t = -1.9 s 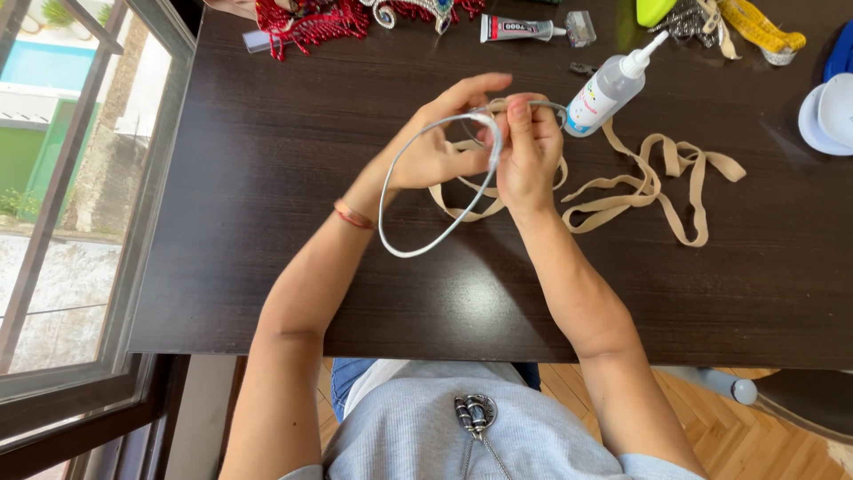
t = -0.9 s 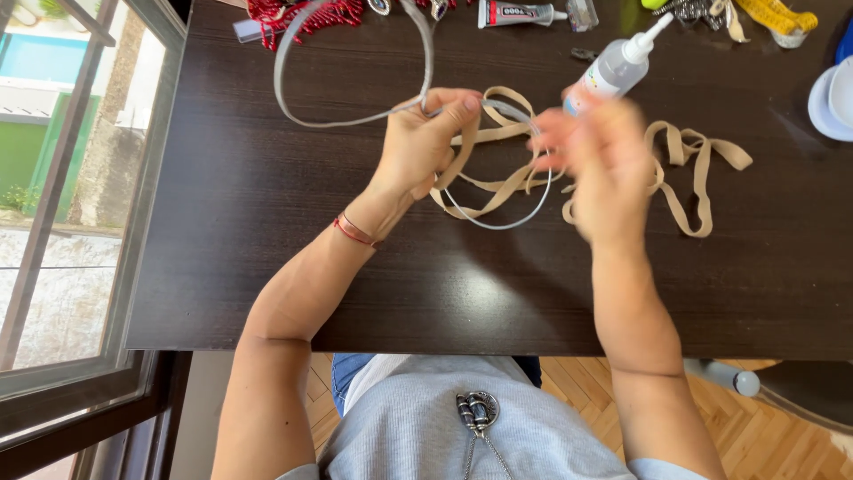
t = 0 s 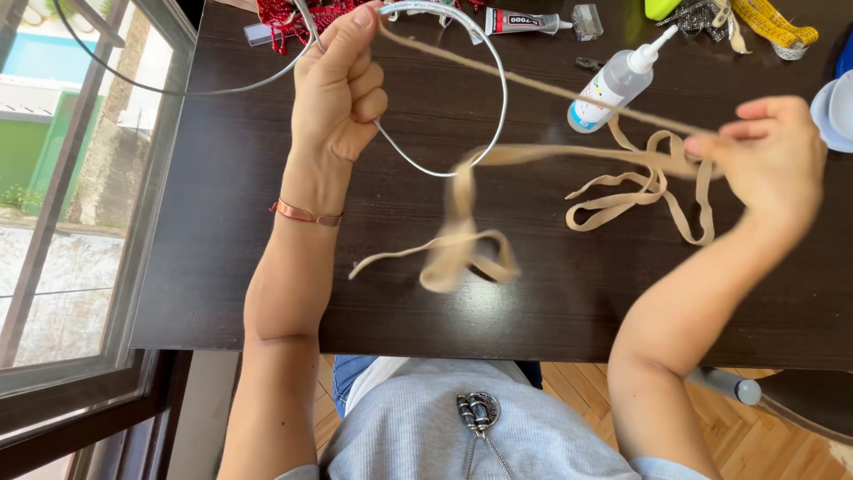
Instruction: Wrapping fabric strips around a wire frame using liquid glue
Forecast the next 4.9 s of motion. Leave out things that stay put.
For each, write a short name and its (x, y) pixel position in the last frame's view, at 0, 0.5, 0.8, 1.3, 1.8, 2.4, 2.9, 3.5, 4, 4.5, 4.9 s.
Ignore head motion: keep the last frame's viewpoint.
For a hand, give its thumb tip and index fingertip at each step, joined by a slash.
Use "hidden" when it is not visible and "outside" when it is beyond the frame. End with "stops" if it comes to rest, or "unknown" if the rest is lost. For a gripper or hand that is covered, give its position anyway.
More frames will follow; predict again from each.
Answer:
double-loop silver wire frame: (320, 51) (458, 115) (459, 115) (467, 120) (476, 97) (485, 92) (544, 61) (531, 60) (679, 19) (529, 70) (489, 127)
long beige fabric strip: (533, 152) (522, 249) (516, 248) (519, 243) (502, 170) (514, 202) (469, 237) (453, 280) (417, 237) (445, 278) (445, 276)
left hand: (365, 14)/(376, 12) (504, 106)/(511, 113) (501, 95)/(506, 100) (478, 81)/(471, 107) (498, 117)/(463, 113) (508, 116)/(504, 118) (506, 335)/(497, 335) (465, 175)/(469, 193) (394, 154)/(391, 150) (483, 78)/(476, 80) (468, 136)/(479, 43)
right hand: (685, 146)/(739, 118) (500, 131)/(501, 86) (511, 130)/(491, 132) (513, 129)/(505, 113) (520, 123)/(519, 120) (530, 115)/(518, 119) (580, 84)/(564, 88) (569, 91)/(555, 94) (719, 68)/(698, 66) (580, 90)/(559, 99) (535, 116)/(525, 131)

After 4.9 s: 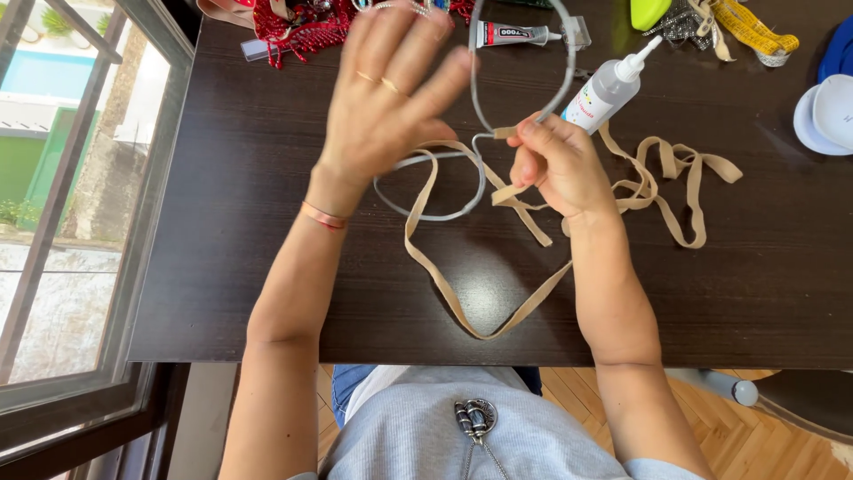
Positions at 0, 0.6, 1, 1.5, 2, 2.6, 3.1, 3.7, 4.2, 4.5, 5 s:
double-loop silver wire frame: (480, 136) (468, 148) (461, 149) (455, 128) (428, 87) (445, 99) (458, 99) (455, 94) (479, 71) (473, 81) (480, 87)
long beige fabric strip: (440, 283) (442, 282) (443, 281) (443, 281) (440, 280) (473, 236) (475, 232) (467, 220) (447, 193) (459, 151) (458, 188)
left hand: (459, 145)/(467, 56) (507, 184)/(515, 125) (512, 147)/(510, 115) (498, 122)/(497, 115) (490, 82)/(488, 88) (508, 96)/(511, 101) (497, 80)/(483, 74) (493, 94)/(462, 90) (484, 98)/(481, 85) (410, 82)/(430, 36) (485, 87)/(488, 83)
right hand: (524, 125)/(515, 140) (515, 143)/(497, 146) (505, 136)/(492, 143) (495, 135)/(476, 147) (525, 136)/(506, 102) (512, 126)/(512, 75) (522, 113)/(529, 58) (511, 110)/(503, 99) (531, 96)/(518, 100) (521, 95)/(507, 111) (519, 93)/(506, 111)

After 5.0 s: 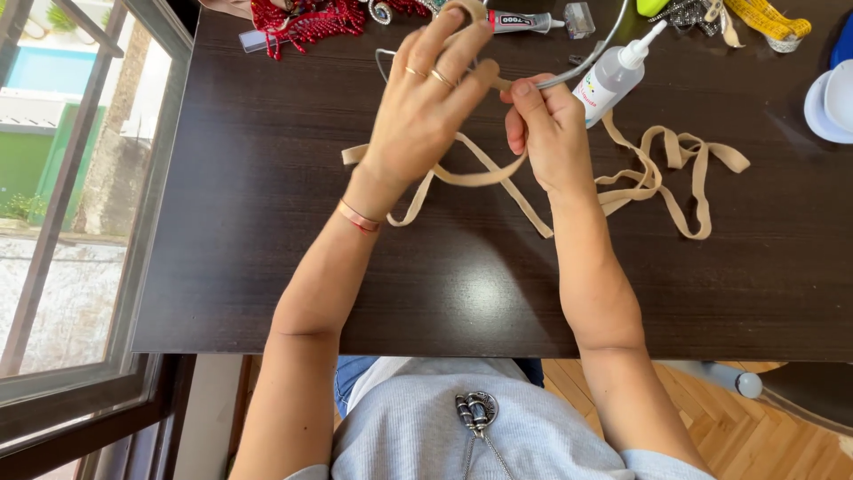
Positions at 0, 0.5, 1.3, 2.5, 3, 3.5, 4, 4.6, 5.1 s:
double-loop silver wire frame: (480, 75) (471, 89) (473, 118) (293, 67) (407, 99) (406, 101) (461, 177) (428, 165) (439, 185)
long beige fabric strip: (458, 179) (477, 161) (452, 197) (572, 96) (485, 159) (505, 140) (509, 187) (511, 176) (502, 229)
left hand: (485, 74)/(488, 70) (491, 94)/(497, 66) (519, 115)/(497, 109) (286, 15)/(293, 27) (422, 42)/(425, 53) (425, 42)/(431, 55) (483, 122)/(482, 130) (442, 110)/(449, 113) (478, 142)/(476, 145)
right hand: (520, 81)/(507, 100) (502, 88)/(495, 110) (509, 111)/(501, 123) (837, 195)/(824, 207) (516, 102)/(557, 109) (560, 144)/(564, 130) (569, 120)/(576, 92) (664, 120)/(626, 92) (483, 148)/(481, 102)

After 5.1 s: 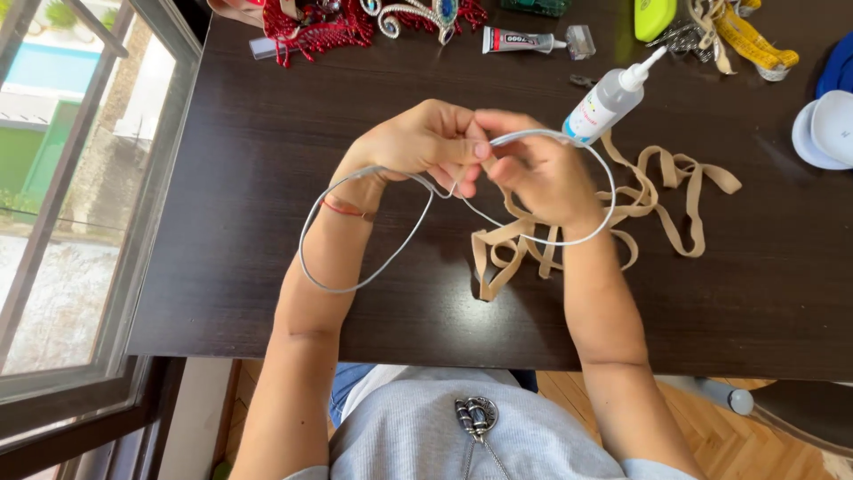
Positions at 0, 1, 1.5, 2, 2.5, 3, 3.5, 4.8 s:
double-loop silver wire frame: (448, 192) (467, 164) (512, 99) (512, 70) (573, 36) (809, 28) (538, 56) (468, 134)
long beige fabric strip: (509, 237) (515, 233) (512, 202) (519, 194) (506, 131) (437, 126) (463, 206) (445, 195)
left hand: (487, 151)/(485, 155) (446, 49)/(481, 103) (384, 46)/(512, 68) (468, 81)/(475, 86) (449, 178)/(452, 190) (293, 144)/(265, 130) (517, 100)/(531, 95) (528, 133)/(528, 103)
right hand: (493, 157)/(492, 113) (521, 137)/(510, 131) (561, 105)/(557, 106) (571, 98)/(560, 99) (621, 78)/(609, 82) outside/(826, 144) (607, 82)/(591, 91) (526, 124)/(514, 130)

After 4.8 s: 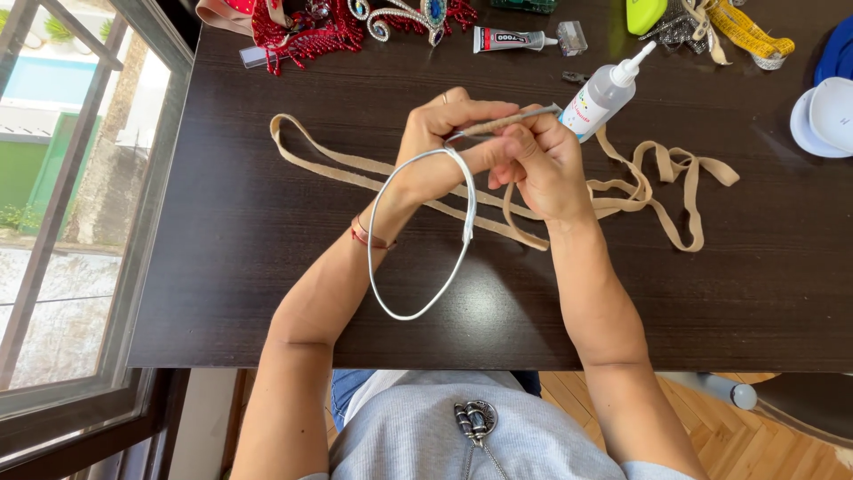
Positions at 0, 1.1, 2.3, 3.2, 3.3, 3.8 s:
double-loop silver wire frame: (453, 141) (393, 112) (369, 89) (341, 80) (354, 77) (370, 82)
long beige fabric strip: (433, 203) (455, 202) (545, 158) (478, 198) (460, 184) (447, 175)
left hand: (512, 139)/(511, 109) (466, 95)/(469, 94) (431, 61)/(426, 71) (404, 41)/(405, 49) (418, 45)/(421, 49) (435, 46)/(435, 52)
right hand: (511, 129)/(500, 135) (538, 154)/(557, 136) (717, 100)/(808, 47) (548, 209)/(524, 166) (517, 192)/(504, 163) (466, 180)/(458, 164)

